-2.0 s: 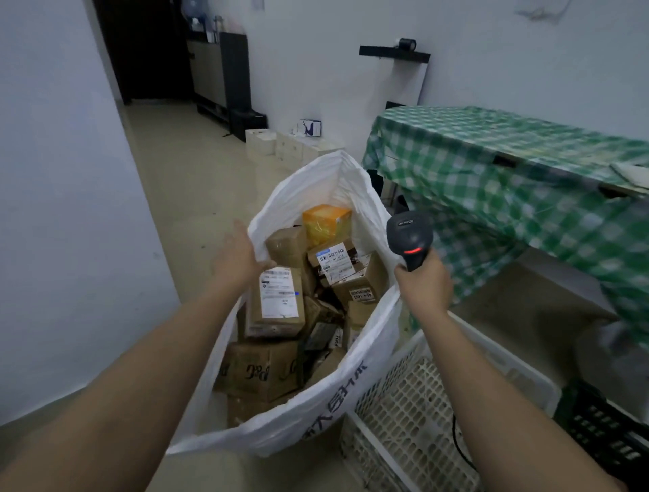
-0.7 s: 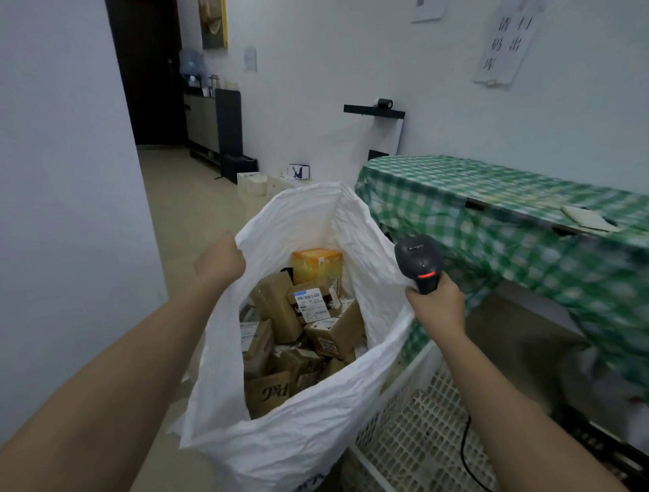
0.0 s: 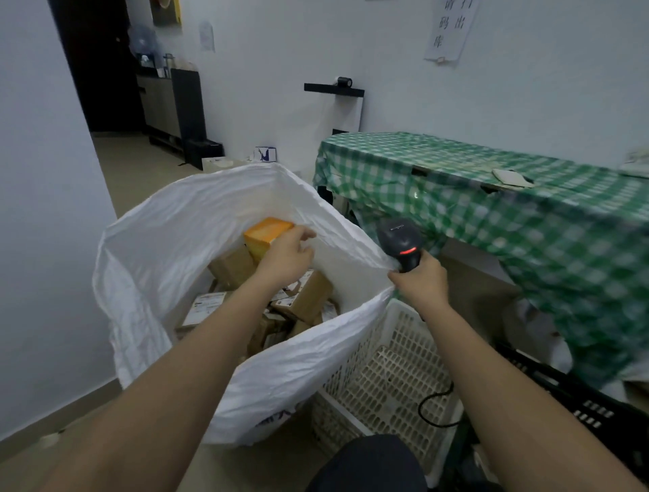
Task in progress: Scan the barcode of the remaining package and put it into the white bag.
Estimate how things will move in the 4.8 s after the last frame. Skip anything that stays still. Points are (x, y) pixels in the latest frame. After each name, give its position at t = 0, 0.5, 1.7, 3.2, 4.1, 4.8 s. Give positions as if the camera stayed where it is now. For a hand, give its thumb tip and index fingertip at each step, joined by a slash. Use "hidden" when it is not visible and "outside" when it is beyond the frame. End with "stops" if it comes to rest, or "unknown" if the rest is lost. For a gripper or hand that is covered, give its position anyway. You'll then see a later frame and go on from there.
large white woven bag: (243, 299) (359, 309) stops
black barcode scanner: (400, 239) (523, 317) outside (582, 385) (522, 353) (495, 346)
white plastic mailer: hidden hidden hidden (493, 386) (436, 346) (436, 376)
left hand: (309, 242)/(314, 230) (450, 278)/(456, 269) outside (499, 351)/(503, 347) (427, 336)/(418, 317) (431, 338)/(431, 320)
right hand: (390, 274)/(399, 262) (516, 347)/(523, 345) outside (547, 384)/(558, 392) (494, 357)/(499, 359) (472, 366)/(485, 359)

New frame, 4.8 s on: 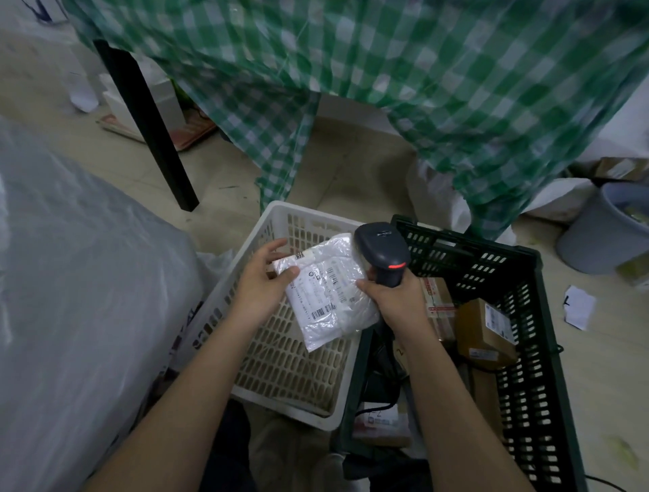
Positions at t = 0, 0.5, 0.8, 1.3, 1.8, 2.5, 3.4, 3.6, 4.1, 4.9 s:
black barcode scanner: (382, 250) (390, 240) (348, 271) (340, 283) (344, 275) (360, 226) (334, 252) (438, 286) (546, 326) (532, 327)
white plastic mailer: (329, 290) (318, 267) (284, 243) (287, 239) (286, 239) (231, 203) (27, 378) (27, 378) hidden hidden
left hand: (297, 266)/(291, 239) (294, 266)/(288, 262) (269, 257)/(261, 256) (268, 254)/(262, 254) (271, 255)/(264, 253) (110, 255)/(79, 250) outside/(4, 182) (328, 246)/(325, 234) (452, 310)/(444, 301) (483, 346)/(475, 332)
right hand: (357, 284)/(371, 272) (369, 265)/(377, 259) (342, 296)/(350, 299) (344, 309)/(359, 316) (349, 303)/(364, 312) (314, 258)/(330, 268) (316, 289)/(328, 298) (414, 314)/(424, 320) (518, 334)/(523, 336) (507, 332)/(511, 334)

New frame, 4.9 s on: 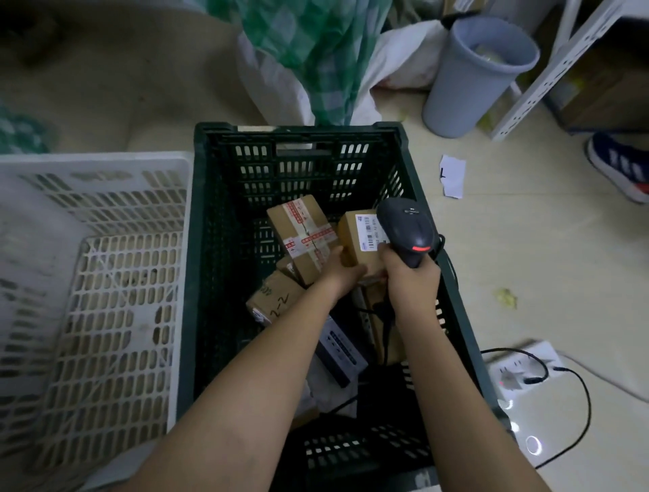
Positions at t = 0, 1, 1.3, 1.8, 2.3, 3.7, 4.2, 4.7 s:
black barcode scanner: (408, 229) (405, 247) (397, 224) (179, 166) outside outside hidden hidden
cardboard box with yellowish tape: (363, 241) (360, 278) (323, 242) (101, 229) outside outside hidden hidden
left hand: (366, 266)/(356, 251) (363, 282)/(331, 260) (322, 239)/(280, 204) outside outside outside unknown
right hand: (381, 246)/(386, 248) (382, 264)/(387, 266) (370, 242)/(376, 247) (133, 211)/(155, 212) outside outside unknown

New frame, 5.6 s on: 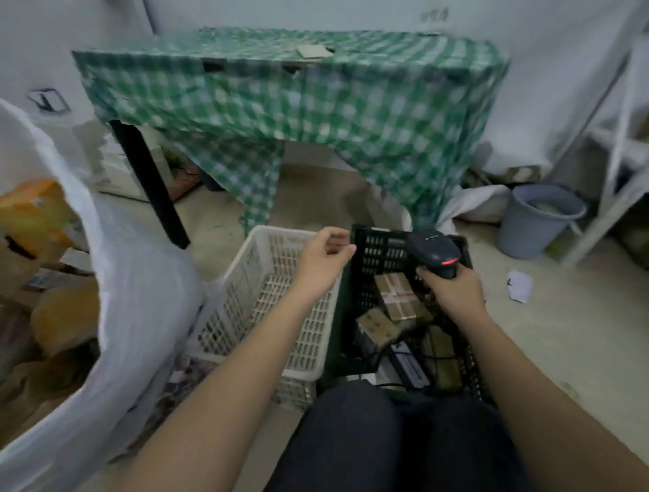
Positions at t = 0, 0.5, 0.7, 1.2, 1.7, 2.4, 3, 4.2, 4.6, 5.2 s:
black barcode scanner: (434, 252) (425, 281) (419, 293) (433, 273) (365, 231) (360, 258) (369, 268) (358, 273) (352, 278) (367, 259)
small brown box marked 2-2: (377, 329) (387, 326) (385, 329) (402, 306) (325, 287) (328, 303) (334, 305) (325, 317) (327, 311) (327, 279)
left hand: (354, 244)/(350, 237) (394, 318)/(381, 302) (398, 342)/(376, 310) (405, 313)/(394, 276) (345, 274)/(305, 251) (318, 290)/(302, 277) (330, 298)/(317, 272) (304, 318)/(301, 295) (309, 297)/(293, 299) (319, 273)/(289, 256)
right hand: (416, 270)/(424, 274) (415, 293)/(420, 296) (411, 304)/(415, 307) (420, 285)/(425, 287) (349, 248)/(355, 245) (346, 267)/(351, 268) (356, 271)/(358, 276) (350, 289)/(360, 277) (343, 300)/(352, 285) (349, 284)/(361, 272)

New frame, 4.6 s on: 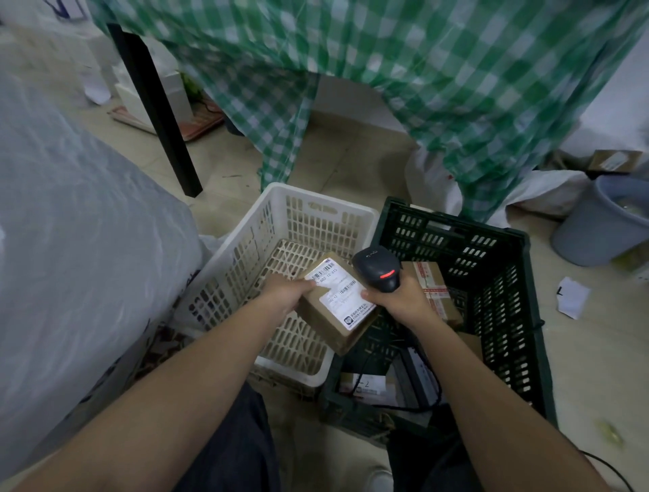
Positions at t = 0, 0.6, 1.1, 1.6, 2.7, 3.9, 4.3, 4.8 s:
black barcode scanner: (376, 268) (401, 249) (359, 253) (355, 267) (428, 159) (255, 126) (438, 185) (497, 262)
small brown box marked 2-2: (338, 301) (343, 265) (296, 240) (294, 234) (278, 176) outside outside hidden
left hand: (318, 284)/(298, 281) (335, 260)/(299, 229) (289, 248)/(259, 225) (283, 243)/(254, 221) (253, 197)/(176, 138) outside (263, 136)/(255, 113) (430, 267)/(421, 256)
right hand: (361, 296)/(375, 276) (372, 278)/(389, 263) (348, 277)/(355, 272) (353, 294)/(359, 300) (387, 198)/(395, 200) (236, 170)/(253, 167) (412, 212)/(418, 213) (475, 278)/(478, 279)

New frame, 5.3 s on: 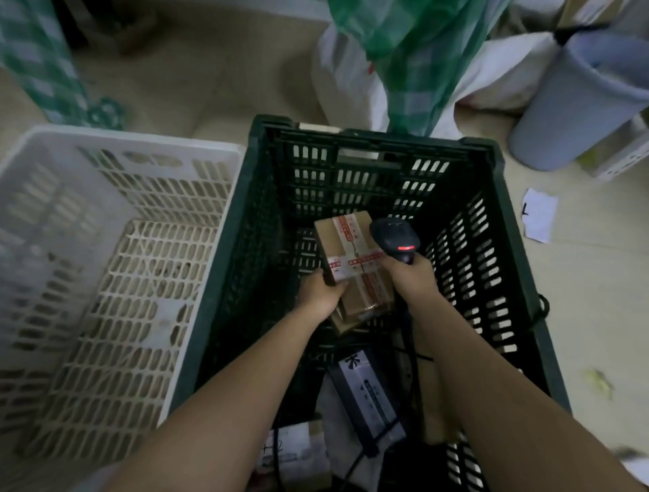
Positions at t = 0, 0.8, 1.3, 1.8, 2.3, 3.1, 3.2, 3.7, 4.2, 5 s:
black barcode scanner: (396, 238) (396, 140) (109, 290) (143, 208) (111, 209) (269, 183) (261, 175) (133, 192) (66, 195) outside
cardboard box with red-and-white tape: (354, 263) (254, 188) outside outside outside outside outside outside outside outside
left hand: (349, 280)/(343, 278) (238, 219)/(187, 139) outside unknown
right hand: (376, 258)/(382, 256) (338, 204)/(355, 191) (39, 405)/(79, 352) outside/(114, 248) (13, 317)/(96, 265) (170, 282)/(217, 227) (164, 269)/(216, 217) (1, 288)/(68, 234) outside outside

